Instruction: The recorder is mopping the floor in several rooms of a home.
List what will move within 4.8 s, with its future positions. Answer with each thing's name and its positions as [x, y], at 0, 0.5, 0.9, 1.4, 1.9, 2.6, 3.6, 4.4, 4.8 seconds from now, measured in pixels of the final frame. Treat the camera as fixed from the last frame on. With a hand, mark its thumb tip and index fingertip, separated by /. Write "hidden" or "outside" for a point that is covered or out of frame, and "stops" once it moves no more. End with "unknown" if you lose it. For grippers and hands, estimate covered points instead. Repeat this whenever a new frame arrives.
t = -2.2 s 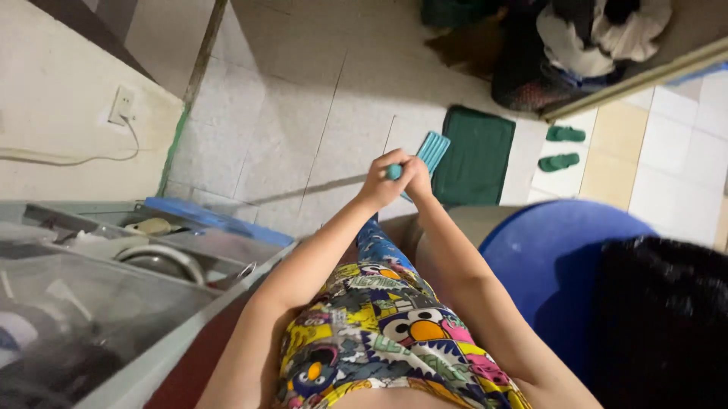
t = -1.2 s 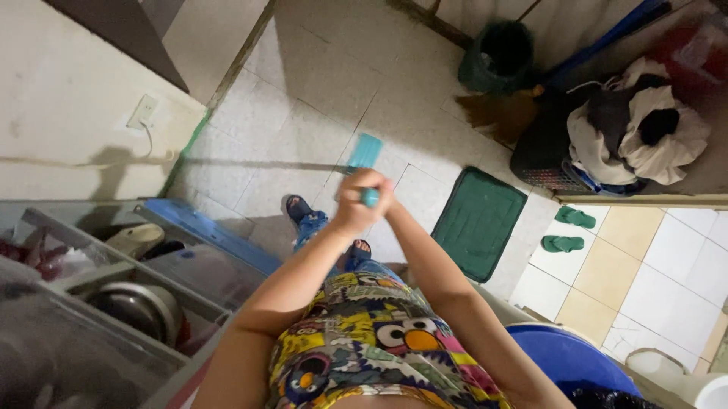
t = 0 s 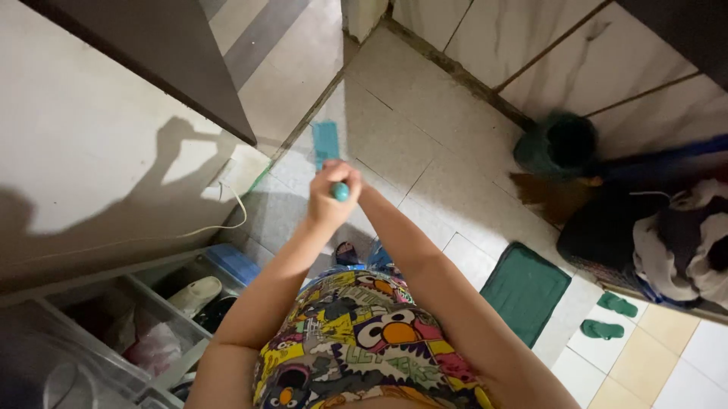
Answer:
teal flat mop: [328, 152] [478, 121] [578, 142] [492, 81] outside outside outside outside outside
left hand: [356, 168]/[349, 178] [513, 149]/[499, 157] [613, 127]/[599, 133] [484, 42]/[478, 53] outside [220, 5]/[225, 15] outside outside outside
right hand: [331, 168]/[326, 168] [509, 149]/[488, 156] [577, 147]/[562, 148] [440, 95]/[439, 93] [310, 43]/[311, 32] [243, 37]/[237, 31] outside outside outside

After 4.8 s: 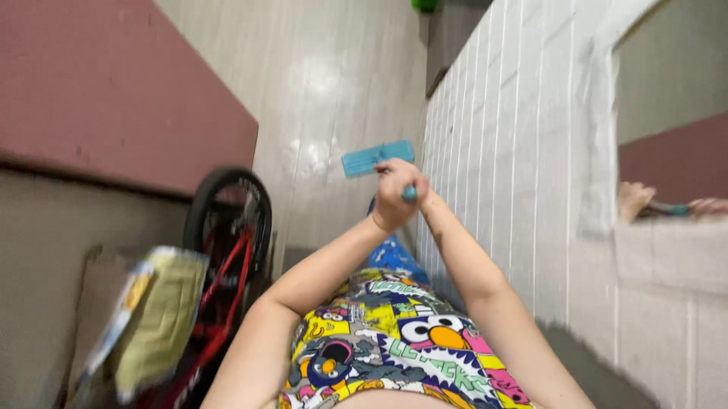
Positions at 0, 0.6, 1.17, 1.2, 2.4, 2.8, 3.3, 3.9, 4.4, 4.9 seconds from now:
teal flat mop: [380, 159] outside outside outside outside outside outside outside outside outside
left hand: [425, 183]/[418, 188] [416, 50]/[399, 50] outside outside outside outside outside outside outside outside
right hand: [386, 176]/[377, 169] [369, 57]/[369, 48] outside outside outside outside outside outside outside outside

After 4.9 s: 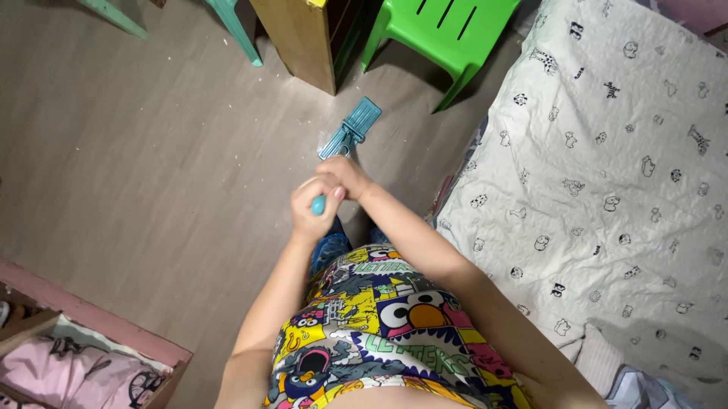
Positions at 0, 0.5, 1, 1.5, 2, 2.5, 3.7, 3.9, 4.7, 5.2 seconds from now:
teal flat mop: [347, 139] [358, 97] [354, 103] [304, 192] [332, 185] [342, 193] [142, 355] [146, 282] [159, 207] [27, 356]
left hand: [341, 188]/[334, 199] [392, 101]/[381, 112] [354, 119]/[350, 132] [295, 243]/[302, 247] [404, 198]/[400, 199] [408, 229]/[393, 234] [174, 354]/[175, 361] [187, 286]/[186, 287] [110, 261]/[113, 268] outside
right hand: [321, 184]/[324, 179] [366, 110]/[362, 111] [346, 127]/[344, 125] [293, 236]/[295, 231] [356, 201]/[352, 193] [357, 186]/[367, 190] [199, 333]/[193, 330] [204, 275]/[201, 269] [181, 219]/[185, 214] [84, 365]/[72, 362]

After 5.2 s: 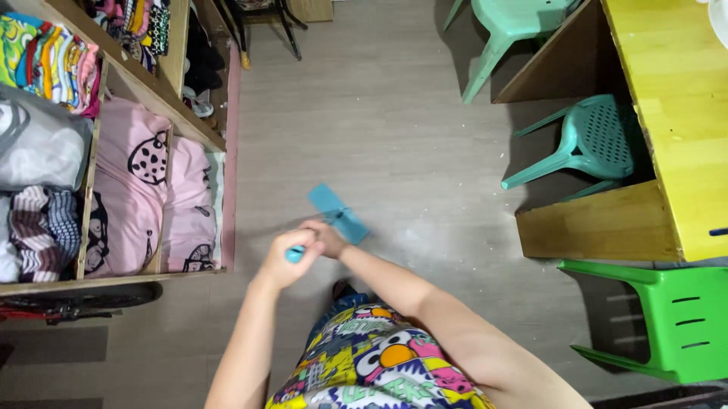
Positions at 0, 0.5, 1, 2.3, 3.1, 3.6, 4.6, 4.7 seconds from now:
teal flat mop: [332, 217] [364, 177] [469, 139] [487, 125] [450, 122] [447, 96] [437, 17] outside
left hand: [321, 247]/[305, 253] [356, 196]/[341, 200] [488, 157]/[487, 155] [476, 172]/[468, 176] [455, 161]/[448, 167] [469, 149]/[461, 151] [472, 86]/[461, 88] [466, 58]/[456, 61]
right hand: [303, 244]/[299, 232] [332, 206]/[331, 198] [443, 170]/[444, 161] [444, 174]/[447, 173] [415, 177]/[415, 169] [433, 151]/[429, 146] [436, 93]/[432, 88] [431, 73]/[427, 70]

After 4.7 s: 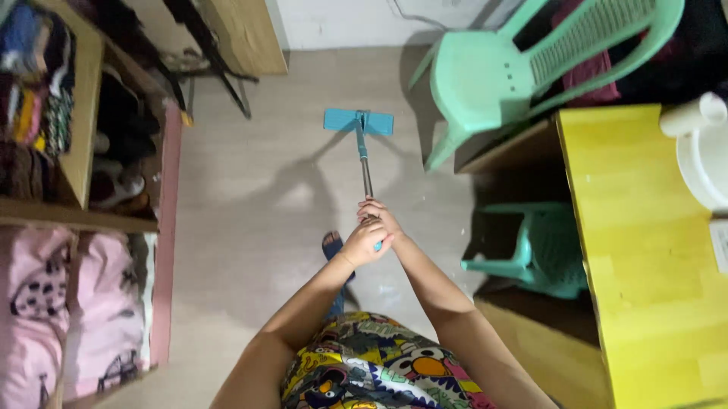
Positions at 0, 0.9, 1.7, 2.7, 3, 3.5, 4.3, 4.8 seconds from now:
teal flat mop: [362, 150] [358, 49] [364, 38] [343, 44] [337, 46] [276, 77] [247, 136] [347, 150]
left hand: [393, 238]/[381, 239] [375, 73]/[369, 81] [386, 68]/[380, 69] [400, 60]/[392, 60] [372, 53]/[360, 57] [265, 99]/[253, 102] [265, 162]/[256, 169] [381, 197]/[373, 196]
right hand: [364, 219]/[359, 215] [354, 103]/[356, 97] [356, 94]/[358, 93] [374, 89]/[365, 88] [337, 93]/[338, 95] [260, 124]/[262, 118] [252, 190]/[251, 185] [343, 190]/[346, 184]

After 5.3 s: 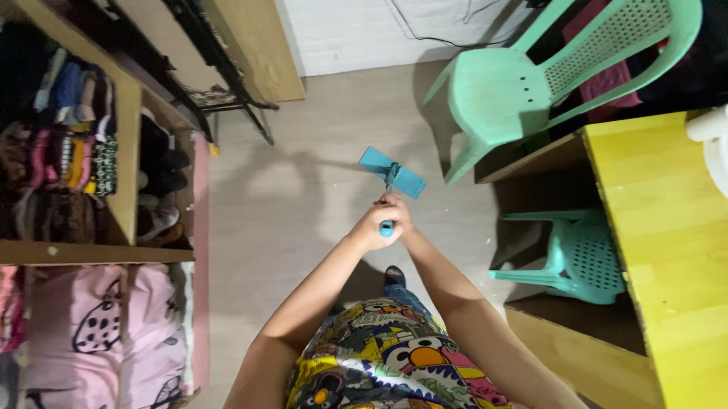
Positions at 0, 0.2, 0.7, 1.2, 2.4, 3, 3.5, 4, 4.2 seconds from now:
teal flat mop: [390, 180] [337, 190] [215, 241] [300, 234] [394, 257] [203, 319] [268, 325] [467, 301] [476, 304]
left hand: [401, 225]/[398, 223] [338, 243]/[331, 242] [223, 267]/[216, 273] [328, 269]/[322, 272] [409, 323]/[399, 323] [225, 383]/[217, 395] [307, 396]/[291, 401] [408, 325]/[401, 327] [432, 326]/[423, 333]
right hand: [379, 207]/[379, 203] [323, 230]/[325, 219] [224, 271]/[221, 266] [307, 267]/[307, 261] [376, 272]/[375, 272] [222, 353]/[222, 348] [280, 353]/[283, 352] [411, 299]/[418, 290] [425, 302]/[430, 290]

